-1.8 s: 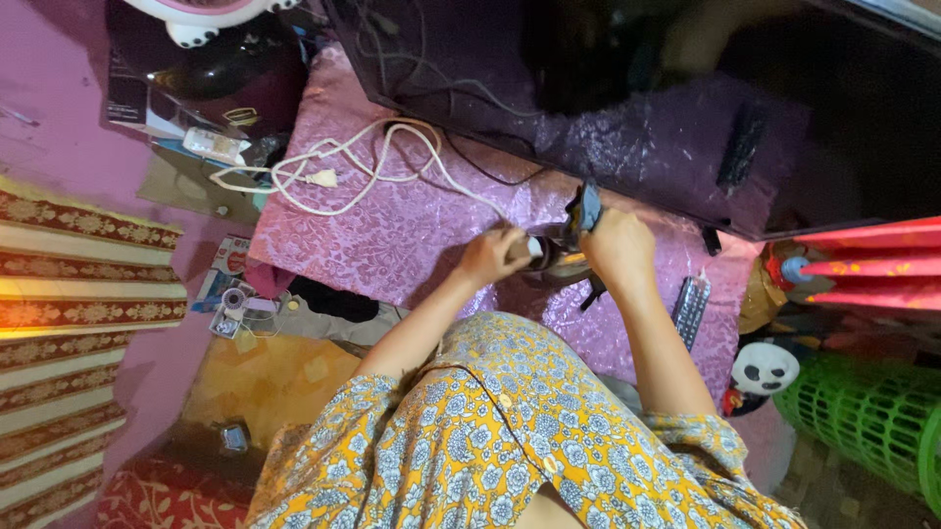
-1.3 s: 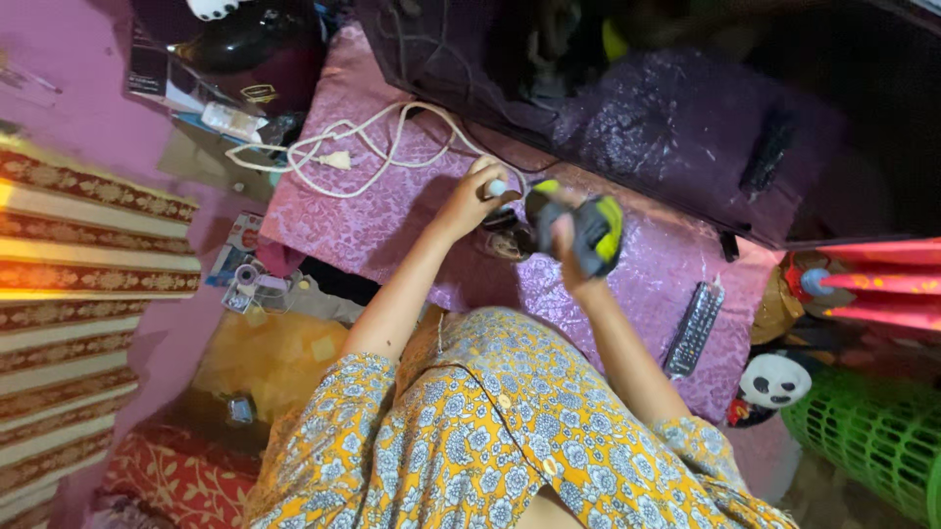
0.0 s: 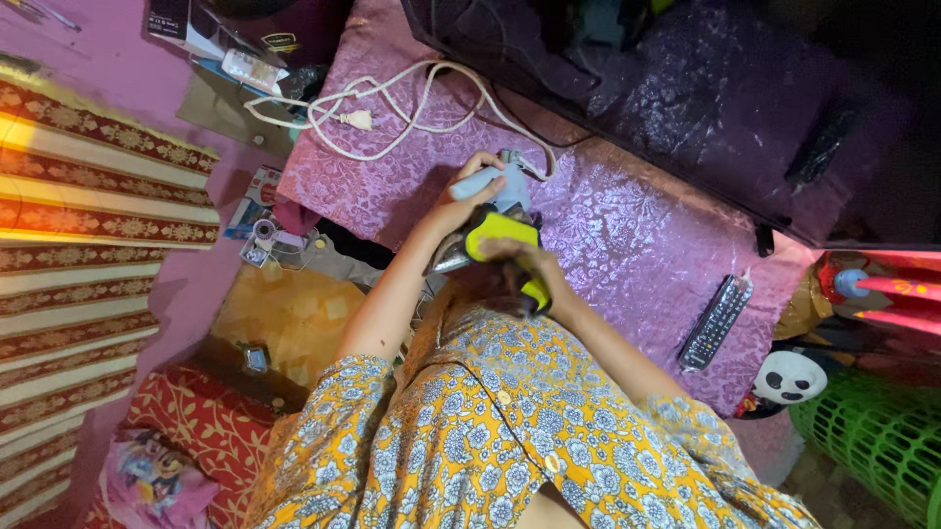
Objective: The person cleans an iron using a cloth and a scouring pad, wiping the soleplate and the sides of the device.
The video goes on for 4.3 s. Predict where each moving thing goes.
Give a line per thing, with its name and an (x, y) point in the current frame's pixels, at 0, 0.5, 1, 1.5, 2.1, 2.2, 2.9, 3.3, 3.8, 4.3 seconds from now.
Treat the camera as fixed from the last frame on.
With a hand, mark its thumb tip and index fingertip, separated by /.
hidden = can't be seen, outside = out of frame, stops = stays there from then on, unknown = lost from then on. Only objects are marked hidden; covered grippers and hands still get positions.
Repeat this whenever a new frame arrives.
light blue clothes iron: (485, 210) (480, 237) (482, 230) (487, 231) (482, 231) (481, 233) (504, 196) (487, 175) (479, 190) (516, 173)
yellow and gray cloth: (506, 247) (517, 229) (531, 224) (539, 214) (530, 199) (521, 186) (477, 246) (538, 205) (515, 181) (493, 183)
left hand: (506, 184)/(500, 172) (511, 209)/(507, 183) (501, 205)/(500, 182) (501, 211)/(499, 187) (495, 200)/(493, 182) (494, 197)/(492, 180) (534, 167)/(523, 166) (490, 124)/(507, 144) (462, 151)/(488, 157) (462, 174)/(480, 171)
right hand: (511, 272)/(499, 244) (501, 249)/(497, 216) (541, 227)/(527, 209) (539, 212)/(541, 196) (532, 198)/(535, 190) (529, 191)/(532, 181) (489, 286)/(470, 251) (531, 217)/(528, 188) (492, 191)/(500, 149) (458, 195)/(459, 150)

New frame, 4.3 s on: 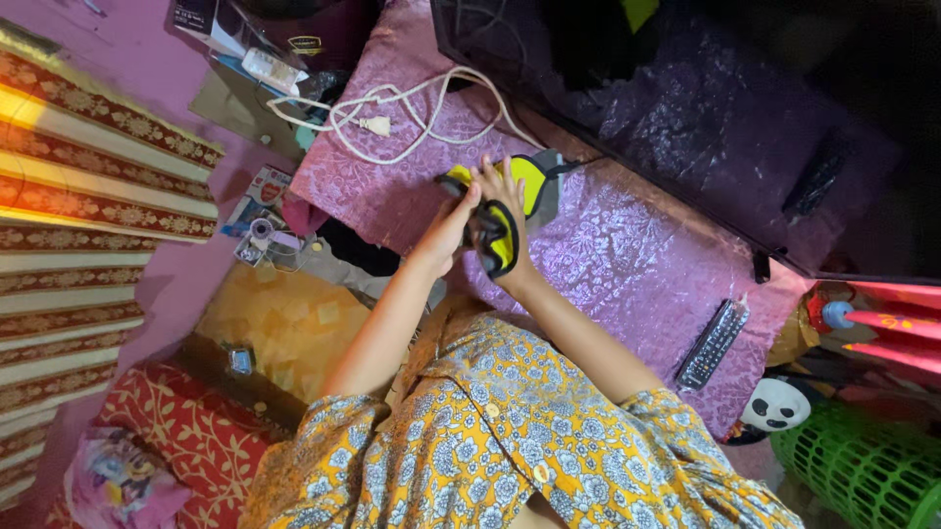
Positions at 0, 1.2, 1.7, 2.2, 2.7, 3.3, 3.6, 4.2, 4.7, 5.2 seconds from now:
light blue clothes iron: (526, 194) (545, 205) (533, 199) (529, 208) (525, 215) (517, 213) (504, 225) (505, 224) (507, 226) (523, 204)
yellow and gray cloth: (504, 201) (514, 231) (494, 226) (484, 237) (471, 233) (505, 199) (524, 200) (543, 178) (522, 216) (486, 229)
left hand: (475, 191)/(491, 189) (464, 185)/(496, 192) (428, 184)/(478, 188) (413, 186)/(492, 192) (409, 183)/(486, 197) (441, 191)/(490, 193) (429, 200)/(486, 198) (427, 219)/(481, 206) (432, 219)/(480, 210) (429, 214)/(471, 205)
right hand: (469, 211)/(474, 168) (495, 259)/(510, 211) (482, 274)/(489, 214) (488, 275)/(459, 245) (482, 268)/(443, 240) (487, 244)/(498, 194) (503, 215)/(512, 170) (514, 190)/(535, 146) (498, 255)/(503, 205) (486, 274)/(479, 217)

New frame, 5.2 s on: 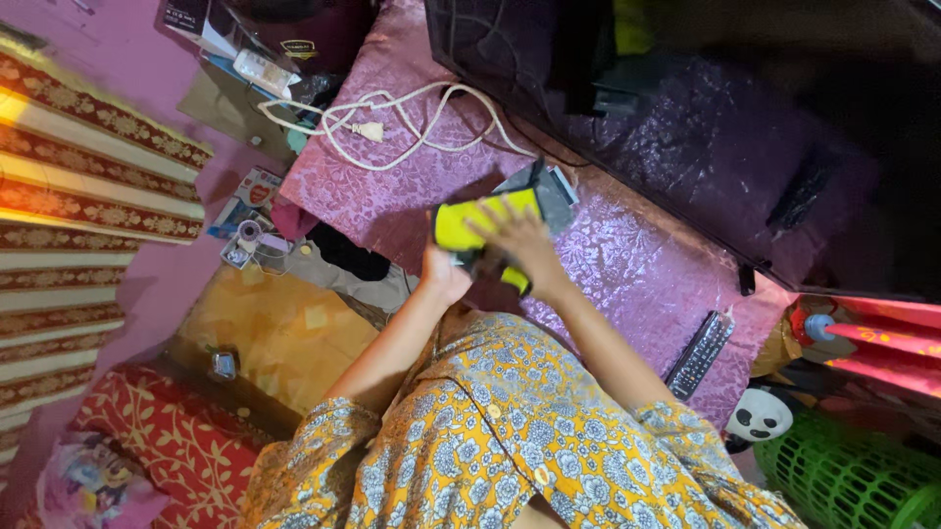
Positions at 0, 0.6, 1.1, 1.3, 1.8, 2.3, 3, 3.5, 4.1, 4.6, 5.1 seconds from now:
light blue clothes iron: (523, 206) (526, 200) (508, 214) (507, 220) (504, 222) (498, 223) (506, 213) (506, 216) (511, 211) (496, 222) (520, 199)
yellow and gray cloth: (488, 229) (477, 214) (547, 191) (531, 170) (527, 166) (515, 202) (555, 174) (563, 178) (641, 208) (536, 188) (489, 221)
left hand: (429, 213)/(471, 206) (437, 214)/(468, 207) (469, 229)/(474, 199) (476, 233)/(477, 202) (473, 233)/(475, 204) (434, 221)/(465, 215) (465, 230)/(466, 205) (467, 229)/(469, 205) (465, 231)/(466, 205) (423, 220)/(469, 208) (407, 204)/(468, 207)
right hand: (487, 275)/(481, 217) (472, 251)/(470, 199) (551, 216)/(561, 185) (541, 200)/(549, 160) (528, 192)/(544, 160) (516, 233)/(503, 193) (549, 186)/(561, 188) (557, 192)/(570, 199) (619, 208)/(624, 199) (522, 228)/(517, 179) (487, 268)/(464, 225)

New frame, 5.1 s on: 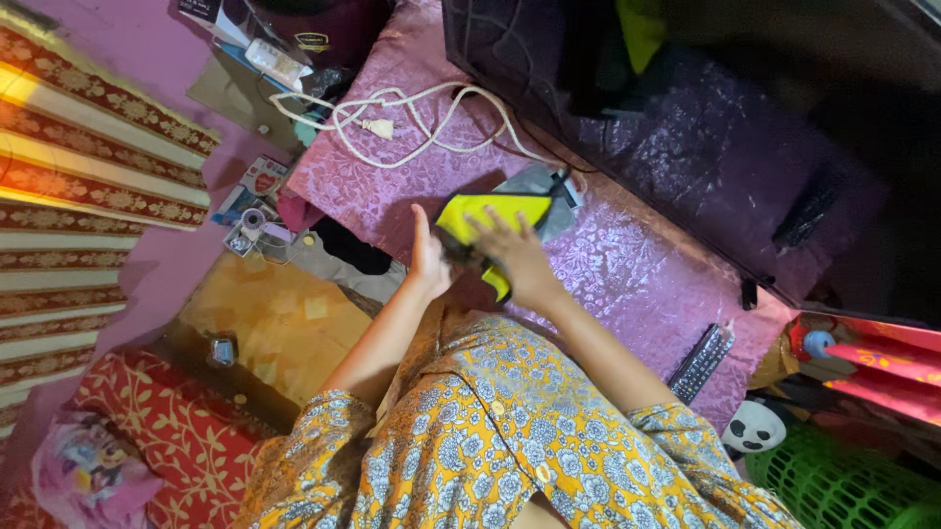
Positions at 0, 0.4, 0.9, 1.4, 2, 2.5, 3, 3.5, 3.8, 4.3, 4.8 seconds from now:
light blue clothes iron: (523, 206) (523, 209) (498, 215) (531, 263) (563, 250) (561, 243) (537, 253) (565, 265) (571, 262) (566, 259) (556, 264)
yellow and gray cloth: (493, 226) (496, 224) (545, 195) (569, 222) (525, 233) (503, 245) (586, 210) (600, 243) (621, 230) (611, 225) (598, 251)
left hand: (411, 206)/(472, 211) (443, 205)/(471, 216) (463, 219)/(467, 202) (483, 259)/(495, 263) (485, 264)/(485, 268) (489, 253)/(488, 263) (498, 236)/(492, 259) (563, 262)/(566, 232) (563, 262)/(568, 231) (562, 252)/(561, 224) (552, 242)/(552, 217)
right hand: (489, 274)/(468, 230) (482, 273)/(478, 223) (559, 214)/(549, 196) (575, 226)/(576, 204) (524, 274)/(504, 238) (511, 281)/(490, 245) (585, 221)/(604, 192) (604, 256)/(607, 237) (599, 234)/(616, 228) (600, 230)/(623, 218) (601, 277)/(607, 246)

